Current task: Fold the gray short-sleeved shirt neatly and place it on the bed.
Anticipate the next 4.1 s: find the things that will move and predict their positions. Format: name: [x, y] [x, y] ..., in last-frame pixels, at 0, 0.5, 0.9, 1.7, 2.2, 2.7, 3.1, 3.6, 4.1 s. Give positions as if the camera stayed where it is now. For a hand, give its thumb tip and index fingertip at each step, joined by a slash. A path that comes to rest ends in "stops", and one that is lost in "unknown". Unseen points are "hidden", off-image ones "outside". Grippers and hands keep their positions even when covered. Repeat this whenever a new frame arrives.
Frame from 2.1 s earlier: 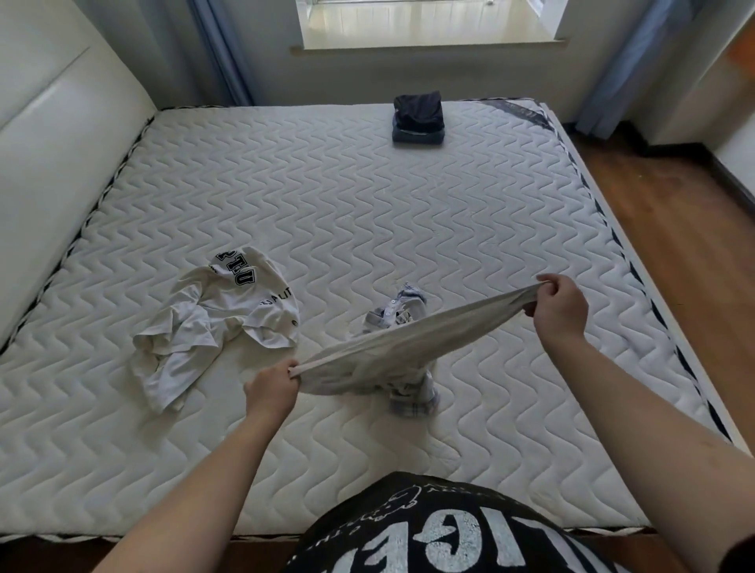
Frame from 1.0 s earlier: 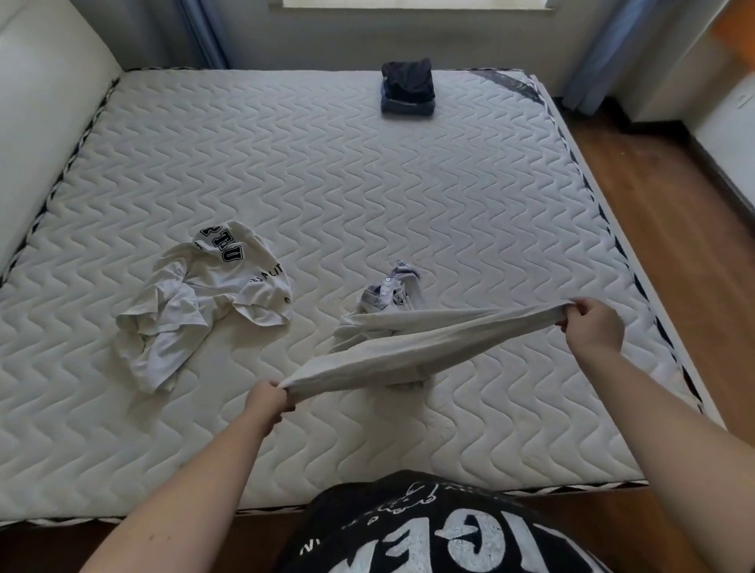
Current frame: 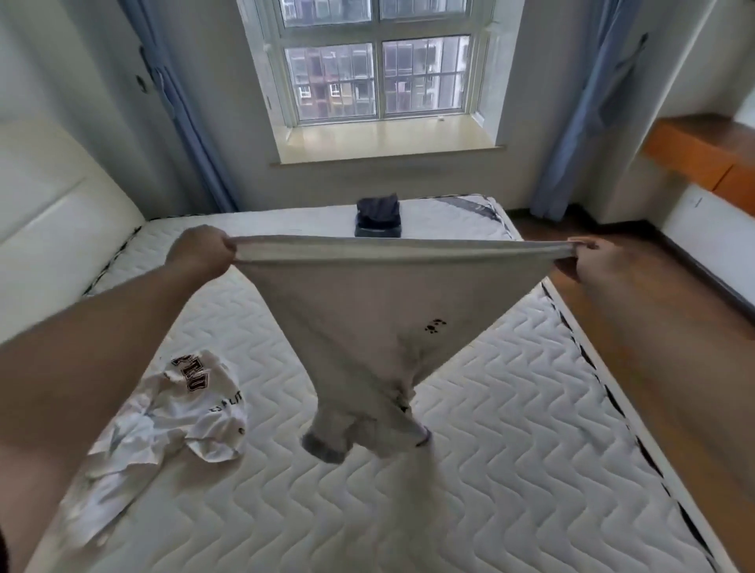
gray short-sleeved shirt with plaid trim: [375, 325] [423, 239] [413, 239] [407, 221] [409, 378] [408, 450] [410, 469] stops
left hand: [227, 254]/[231, 261] [243, 154]/[247, 152] [269, 159]/[271, 159] [262, 140]/[264, 151] [278, 423]/[278, 423] outside outside outside outside
right hand: [574, 248]/[565, 242] [620, 137]/[610, 125] [583, 162]/[576, 153] [583, 149]/[563, 155] [559, 435]/[556, 434] outside outside outside outside

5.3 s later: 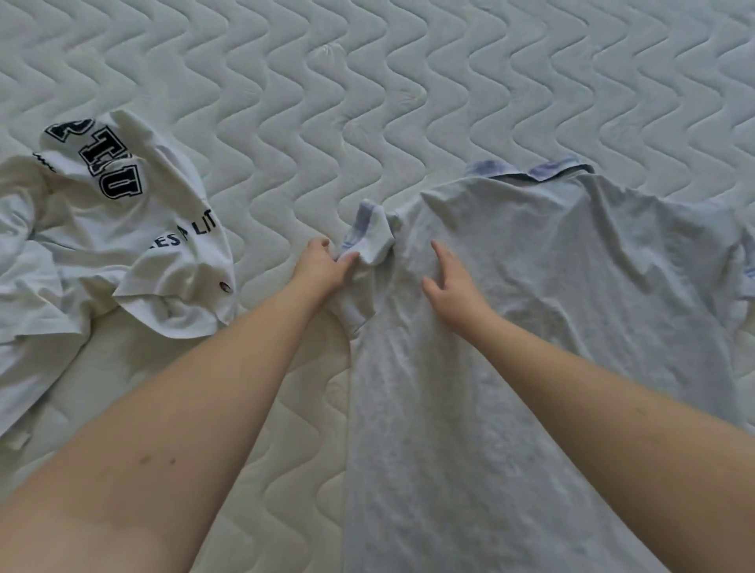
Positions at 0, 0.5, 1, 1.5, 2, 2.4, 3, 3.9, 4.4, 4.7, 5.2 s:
gray short-sleeved shirt with plaid trim: [537, 396] [539, 380] [533, 385] [531, 383] [524, 378] [525, 384] [526, 401] [530, 411] [519, 401] [516, 395] [524, 394]
left hand: [355, 252]/[324, 240] [303, 285]/[298, 297] [332, 263]/[325, 238] [287, 236]/[274, 269] [290, 243]/[273, 239] [307, 293]/[297, 278] [318, 323]/[308, 315] [340, 347]/[343, 340] [359, 367]/[345, 380] [365, 365]/[359, 344] [379, 379]/[371, 348]
right hand: [424, 277]/[435, 241] [411, 270]/[426, 236] [409, 274]/[416, 238] [410, 270]/[421, 237] [394, 245]/[395, 213] [393, 258]/[397, 221] [382, 355]/[377, 326] [409, 354]/[387, 326] [402, 335]/[384, 327] [407, 331]/[386, 326] [409, 331]/[392, 326]

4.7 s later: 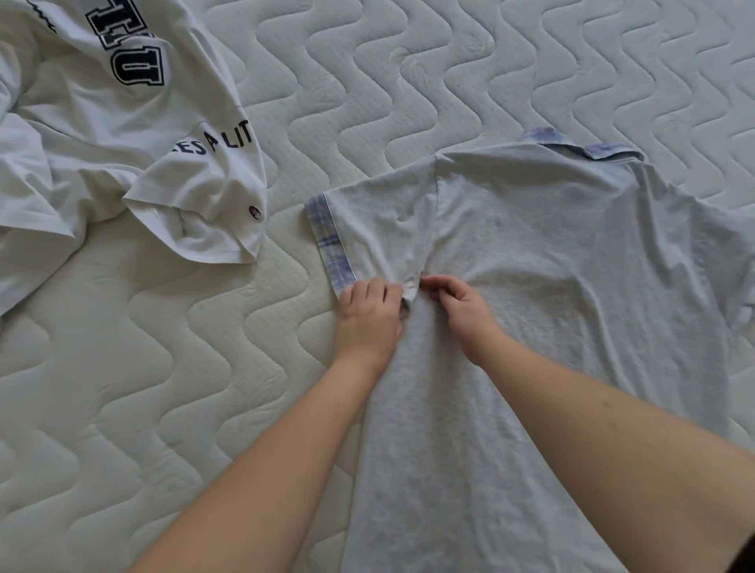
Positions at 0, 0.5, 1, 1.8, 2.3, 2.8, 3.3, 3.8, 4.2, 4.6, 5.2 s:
gray short-sleeved shirt with plaid trim: [552, 366] [554, 367] [560, 388] [569, 392] [580, 367] [616, 362] [667, 355] [656, 354] [682, 375] [631, 379] [649, 376]
left hand: [396, 320]/[392, 298] [407, 336]/[401, 304] [513, 343]/[521, 303] [687, 300]/[695, 268] outside/[711, 220] [742, 251]/[714, 234] outside outside outside outside outside
right hand: [441, 292]/[421, 283] [443, 293]/[424, 285] [578, 316]/[578, 285] outside outside outside/[752, 340] outside outside/[749, 346] outside outside/[745, 333] outside

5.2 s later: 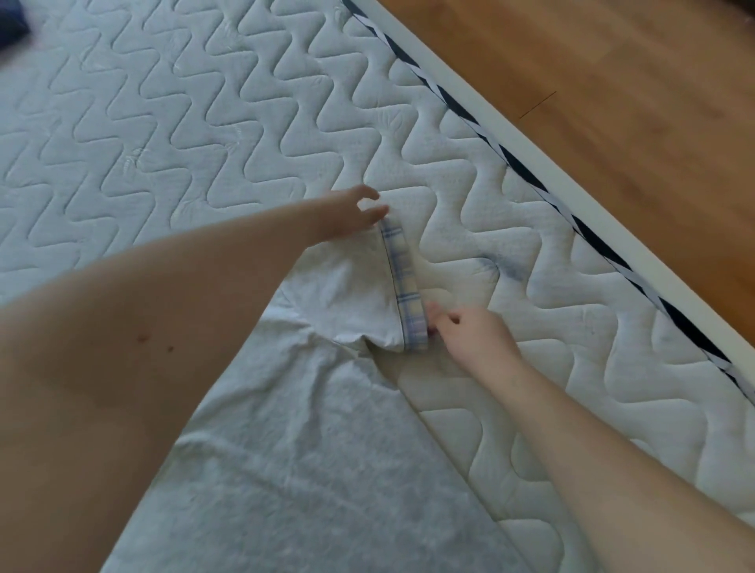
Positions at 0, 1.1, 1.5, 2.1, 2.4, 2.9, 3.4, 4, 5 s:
gray short-sleeved shirt with plaid trim: [265, 490] [248, 483] [239, 496] [250, 508] [248, 518] [263, 533] [256, 527] [234, 506] [189, 536]
left hand: [387, 204]/[379, 200] [311, 243]/[297, 234] [276, 258]/[262, 248] [273, 244]/[265, 241] [296, 254]/[285, 247] [357, 354]/[358, 342] [326, 316]/[330, 316] [241, 258]/[250, 252] [192, 300]/[202, 294]
right hand: [429, 298]/[435, 335] [390, 207]/[391, 221] [382, 225]/[405, 228] [389, 318]/[418, 326] [395, 316]/[407, 335] [393, 337]/[399, 328] [383, 301]/[419, 283] [304, 326]/[317, 327] [190, 473]/[175, 459]

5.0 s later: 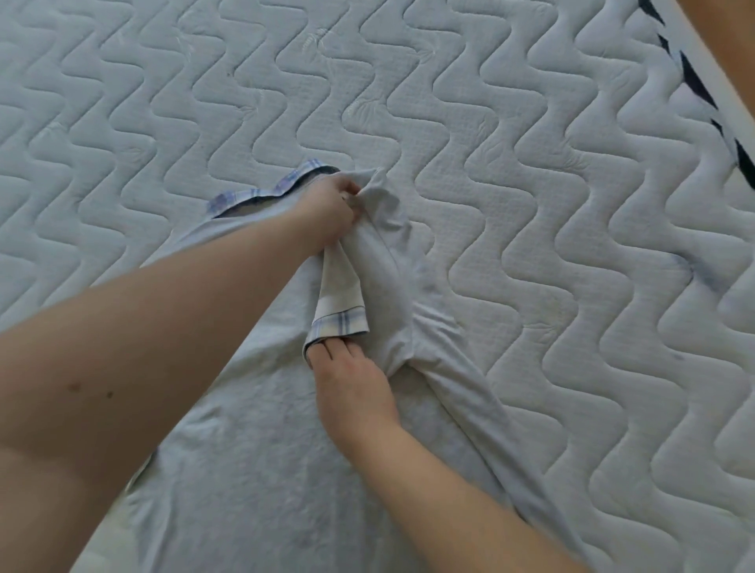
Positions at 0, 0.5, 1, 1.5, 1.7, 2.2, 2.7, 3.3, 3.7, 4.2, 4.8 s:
gray short-sleeved shirt with plaid trim: [313, 425] [328, 438] [317, 446] [315, 463] [311, 476] [320, 498] [318, 504] [315, 525] [313, 504] [290, 487] [315, 441]
left hand: [355, 203]/[362, 200] [397, 267]/[391, 254] [487, 404]/[483, 402] [530, 523]/[534, 524] [490, 511]/[498, 508] outside outside [478, 554]/[468, 562] [467, 536]/[458, 538] [426, 505]/[429, 493] [457, 457]/[451, 462]
right hand: [330, 368]/[313, 351] [434, 413]/[438, 364] [515, 541]/[540, 470] outside outside outside outside outside outside outside [527, 568]/outside

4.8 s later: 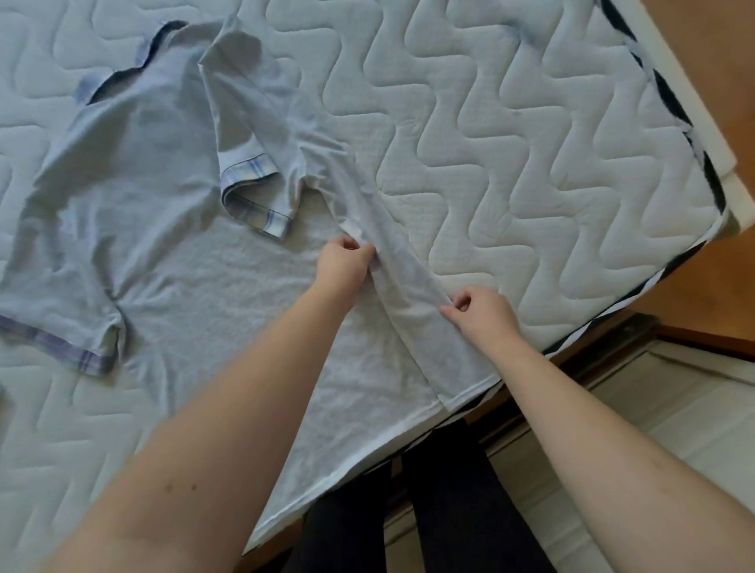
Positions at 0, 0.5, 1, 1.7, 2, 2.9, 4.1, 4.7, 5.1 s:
gray short-sleeved shirt with plaid trim: [254, 266] [254, 259] [256, 265] [250, 262] [246, 264] [256, 255] [255, 256] [248, 255] [241, 253]
left hand: [370, 246]/[366, 251] [349, 219]/[349, 221] [325, 200]/[323, 205] [314, 191]/[298, 198] [284, 181]/[280, 190] [245, 17]/[244, 34] [220, 165]/[226, 171] [218, 107]/[213, 123] [238, 170]/[250, 155]
right hand: [440, 306]/[454, 310] [396, 261]/[409, 254] [384, 234]/[397, 228] [338, 162]/[350, 165] [332, 139]/[337, 135] [305, 115]/[315, 117] [297, 160]/[313, 134] [272, 117]/[272, 128] [244, 95]/[245, 93]

